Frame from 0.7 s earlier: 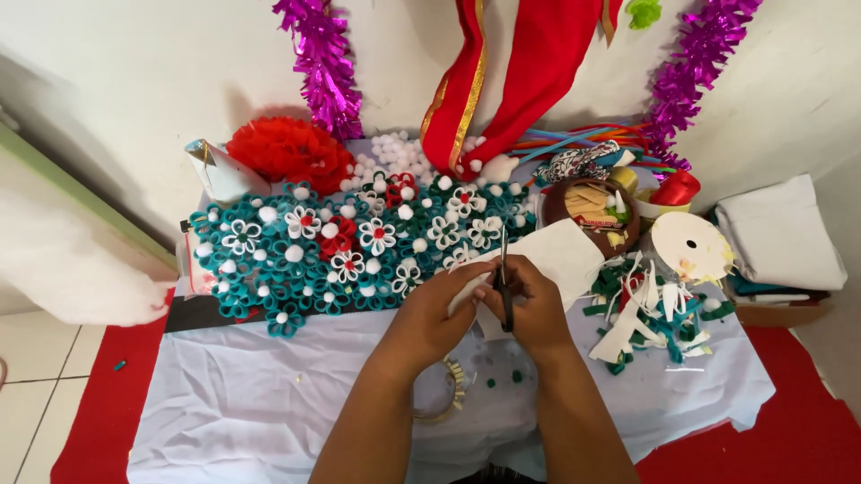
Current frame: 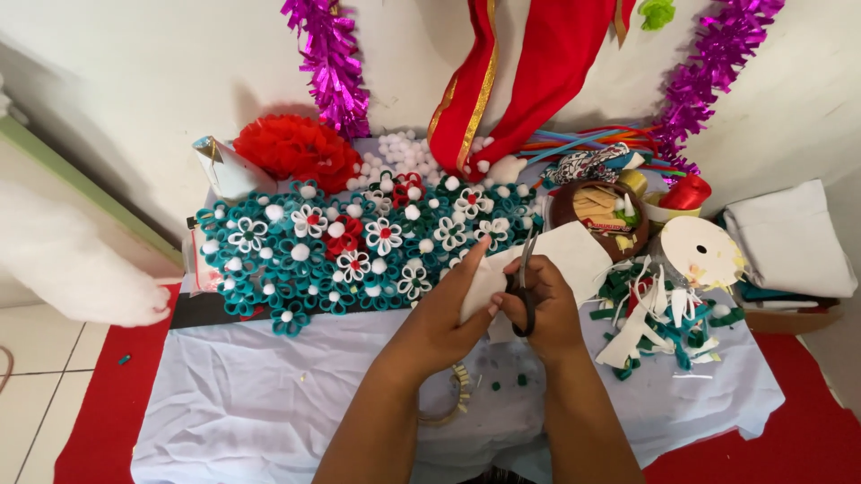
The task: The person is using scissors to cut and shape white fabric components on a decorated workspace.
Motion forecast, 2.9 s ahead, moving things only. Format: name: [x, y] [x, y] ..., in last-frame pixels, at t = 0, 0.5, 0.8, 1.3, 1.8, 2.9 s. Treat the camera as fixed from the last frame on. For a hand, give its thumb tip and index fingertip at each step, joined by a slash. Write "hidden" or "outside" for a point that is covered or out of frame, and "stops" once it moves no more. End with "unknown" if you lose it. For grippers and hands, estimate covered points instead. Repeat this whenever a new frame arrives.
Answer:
black-handled scissors: [522, 285] [539, 276] [537, 275] [495, 313] [518, 286] [487, 310]
small white fabric piece: [484, 285] [483, 282] [471, 266] [440, 250] [437, 249] [444, 248]
left hand: [491, 304]/[489, 232] [482, 294]/[494, 255] [463, 280]/[472, 258] [444, 263]/[435, 236] [439, 258]/[442, 234] [455, 270]/[441, 225]
right hand: [492, 293]/[507, 272] [509, 277]/[532, 263] [503, 284]/[524, 264] [463, 321]/[482, 298] [485, 289]/[499, 273] [456, 319]/[468, 300]

